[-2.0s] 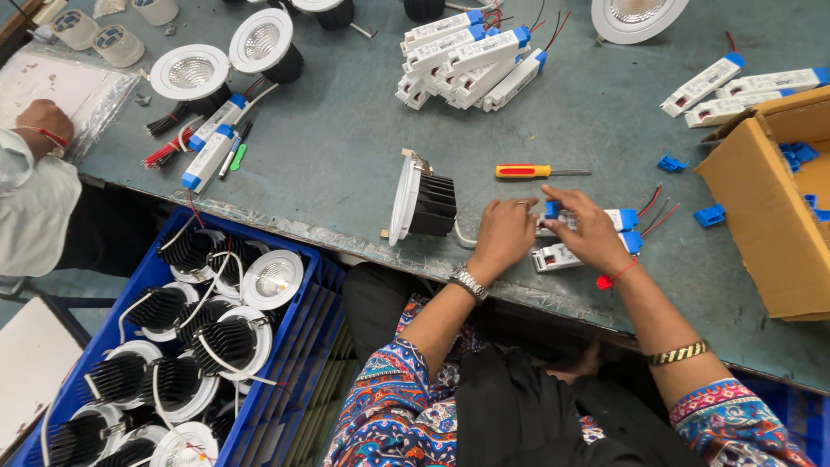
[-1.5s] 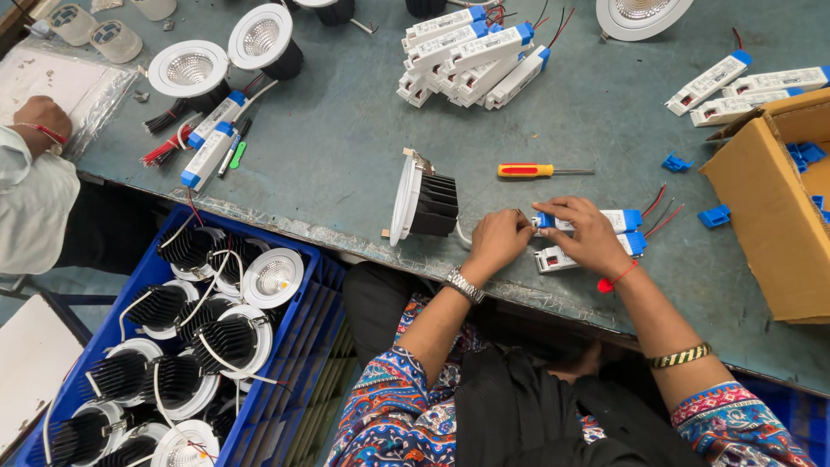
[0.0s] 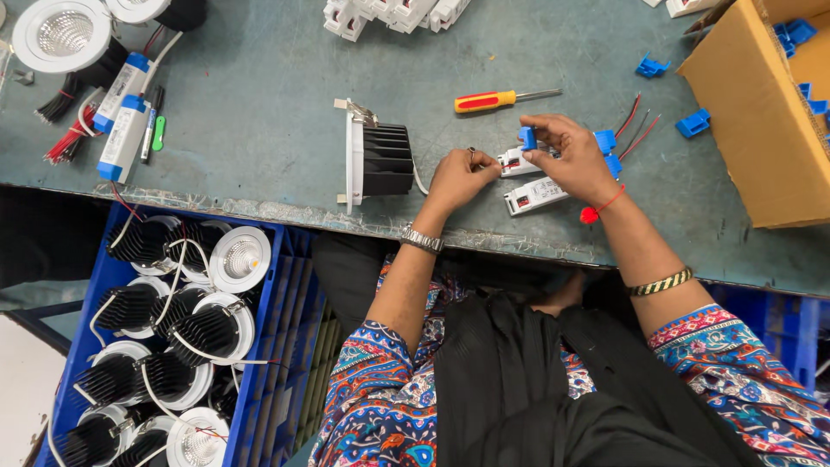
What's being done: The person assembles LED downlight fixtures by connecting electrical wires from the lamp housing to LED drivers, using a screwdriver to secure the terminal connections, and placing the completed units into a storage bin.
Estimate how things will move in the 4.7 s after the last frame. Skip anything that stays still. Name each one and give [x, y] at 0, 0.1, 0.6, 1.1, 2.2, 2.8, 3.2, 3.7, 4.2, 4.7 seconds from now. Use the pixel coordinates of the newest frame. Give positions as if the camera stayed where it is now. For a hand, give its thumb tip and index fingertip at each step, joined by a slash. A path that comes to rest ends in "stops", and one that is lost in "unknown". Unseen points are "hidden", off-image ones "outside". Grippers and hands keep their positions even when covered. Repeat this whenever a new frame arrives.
white LED driver with blue end: [550, 154] [550, 154] [550, 154] [550, 154] [547, 157] [574, 159] [569, 160] [569, 148] [549, 169] [551, 178]
small blue terminal cover: [528, 137] [526, 138] [520, 146] [513, 150] [505, 162] [504, 164] [503, 166] [510, 155] [509, 175] hidden
left hand: [497, 167]/[490, 171] [495, 164]/[490, 175] [495, 171]/[489, 174] [490, 171]/[486, 170] [488, 169]/[485, 168] [496, 176]/[496, 173] [493, 177]/[493, 175] [496, 168]/[492, 168] [504, 180]/[497, 157] [511, 180]/[512, 175]
right hand: [527, 157]/[522, 118] [526, 158]/[520, 121] [520, 163]/[513, 129] [515, 170]/[505, 136] [516, 174]/[505, 158] [513, 160]/[518, 161] [511, 175]/[512, 167] [513, 177]/[505, 157] [531, 184]/[524, 158] [530, 192]/[526, 170]

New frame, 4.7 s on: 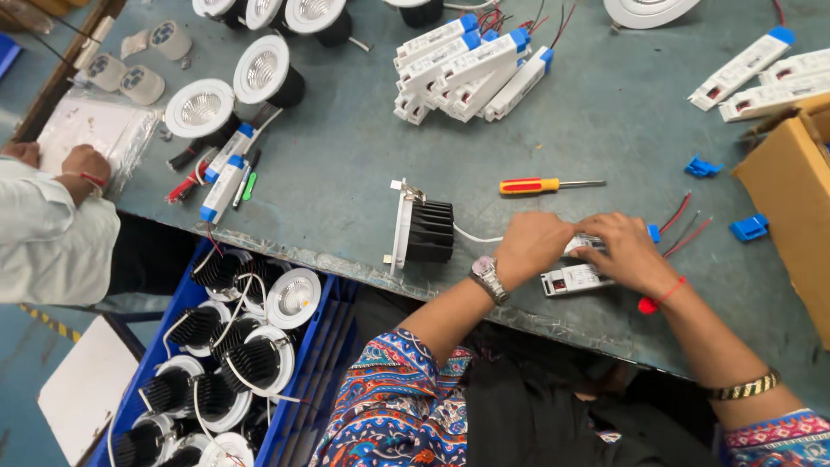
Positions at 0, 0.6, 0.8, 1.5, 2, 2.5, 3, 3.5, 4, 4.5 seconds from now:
white downlight with black heatsink: [423, 228] [423, 228] [423, 228] [423, 228] [423, 228] [423, 228] [423, 228] [435, 218] [447, 196] [520, 226]
small blue terminal cover: hidden hidden hidden [550, 242] [555, 247] [555, 247] [555, 247] [555, 247] [555, 247] [576, 220]
left hand: [556, 239]/[557, 235] [561, 232]/[559, 234] [559, 234]/[557, 234] [552, 259]/[555, 229] [545, 255]/[553, 234] [543, 254]/[554, 235] [545, 255]/[545, 249] [446, 239]/[407, 214] [443, 212]/[425, 199] [523, 272]/[527, 259]
right hand: [575, 253]/[572, 231] [573, 254]/[576, 232] [572, 253]/[575, 233] [578, 251]/[576, 227] [580, 253]/[579, 232] [579, 251]/[579, 233] [579, 250]/[580, 234] [579, 243]/[581, 226] [568, 225]/[567, 207] [562, 204]/[540, 213]

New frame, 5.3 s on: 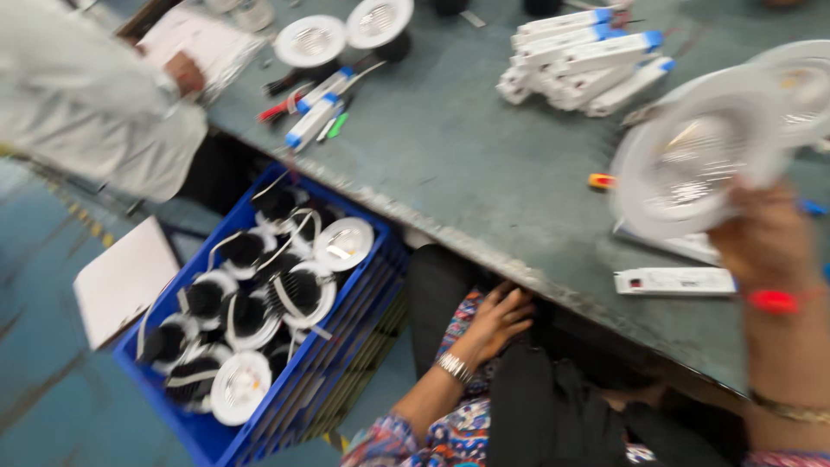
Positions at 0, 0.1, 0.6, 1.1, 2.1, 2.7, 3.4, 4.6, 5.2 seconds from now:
white downlight with black heatsink: [698, 152] [765, 146] hidden hidden outside outside outside hidden hidden
white LED driver with blue end: [674, 241] [708, 220] outside outside outside outside outside hidden hidden
left hand: [515, 296]/[517, 286] [538, 280]/[539, 271] [552, 250]/[552, 252] [515, 216]/[516, 221] [592, 294]/[592, 300] [611, 305]/[610, 313] [610, 301]/[614, 312] [504, 247]/[512, 251] [484, 326]/[480, 315]
right hand: [701, 186]/[695, 179] [724, 184]/[718, 175] [657, 276]/[656, 263] [684, 390]/[690, 370] outside outside outside outside [801, 79]/outside

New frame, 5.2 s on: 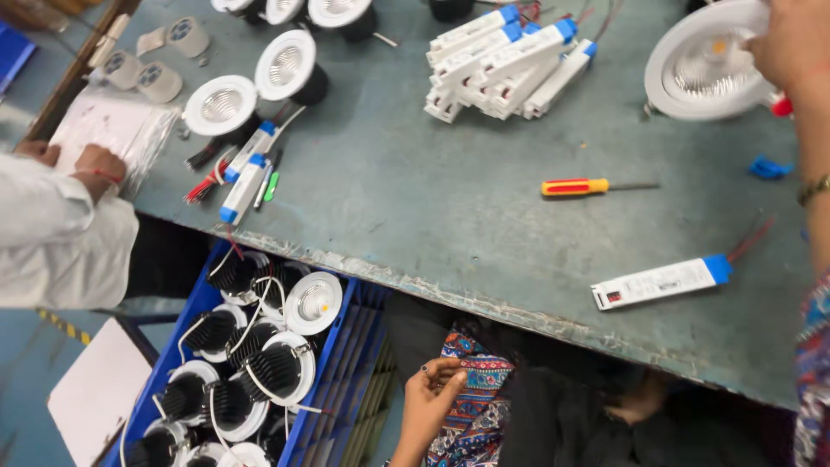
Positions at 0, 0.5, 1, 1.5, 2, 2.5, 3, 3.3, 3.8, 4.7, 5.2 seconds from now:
white downlight with black heatsink: [711, 60] [653, 137] [507, 265] [458, 267] [457, 263] [444, 236] [438, 230] stops
left hand: [466, 376]/[462, 362] [569, 297]/[538, 217] [449, 276]/[483, 247] [412, 277]/[437, 250] [423, 268]/[431, 254] [434, 235]/[424, 217] [556, 294]/[566, 269] [581, 310]/[585, 303] [587, 326]/[585, 318] [595, 316]/[595, 308] [601, 312]/[597, 300]
right hand: [730, 49]/[764, 36] [708, 182]/[744, 173] [543, 320]/[541, 317] [592, 263]/[614, 247] [599, 271]/[589, 260] [563, 290]/[560, 281] [588, 300]/[586, 291] [598, 312]/[597, 302] [604, 319]/[602, 309] [618, 326]/[610, 306] [613, 305]/[609, 301]

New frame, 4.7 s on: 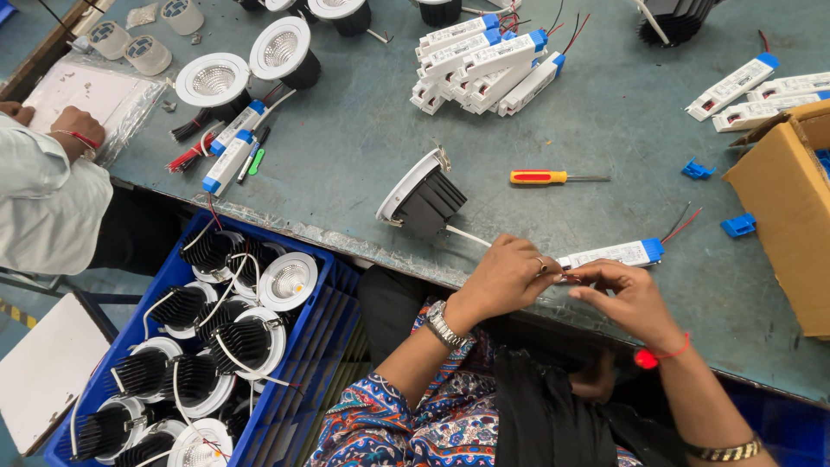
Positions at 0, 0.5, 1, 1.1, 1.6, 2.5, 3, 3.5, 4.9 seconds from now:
white LED driver with blue end: [607, 258] [607, 258] [607, 258] [607, 258] [596, 241] [567, 235] stops
yellow and red screwdriver: [551, 176] [551, 176] [551, 176] [551, 176] [551, 176] [551, 176] [551, 158] [605, 132] [562, 199]
left hand: [557, 280]/[558, 274] [563, 274]/[560, 264] [552, 271]/[548, 267] [552, 273]/[548, 269] [519, 263]/[517, 265] [523, 253]/[519, 255] [517, 249]/[514, 248] stops
right hand: [574, 295]/[569, 277] [571, 277]/[568, 274] [571, 277]/[564, 268] [570, 278]/[566, 269] [640, 237]/[641, 225] [665, 195]/[670, 174] [507, 178]/[492, 151] [608, 136]/[612, 128] [546, 235]/[572, 199]

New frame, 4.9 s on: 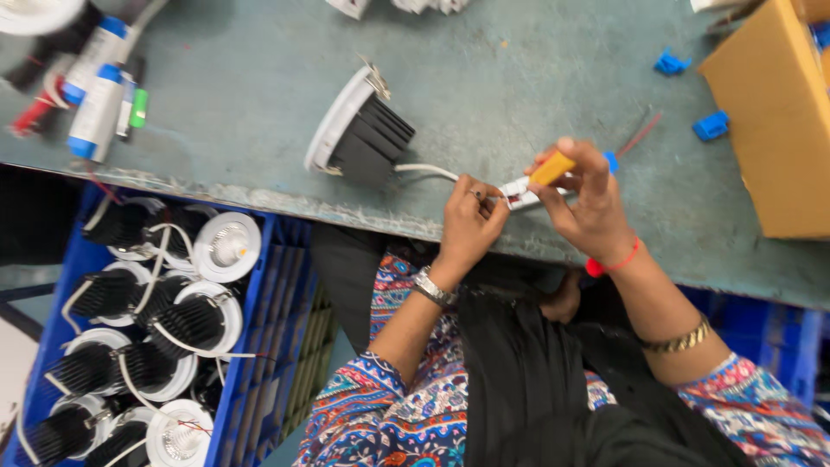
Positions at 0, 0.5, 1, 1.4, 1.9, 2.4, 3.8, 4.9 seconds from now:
yellow and red screwdriver: [546, 174] [554, 190] [565, 165] [565, 167] [555, 176] [562, 173] [587, 132] [539, 169]
right hand: [533, 188]/[561, 147] [550, 197]/[588, 155] [544, 183]/[594, 138] [541, 186]/[584, 146] [527, 191]/[558, 168] [537, 190]/[582, 156] [590, 113]/[642, 89] [530, 183]/[566, 140]

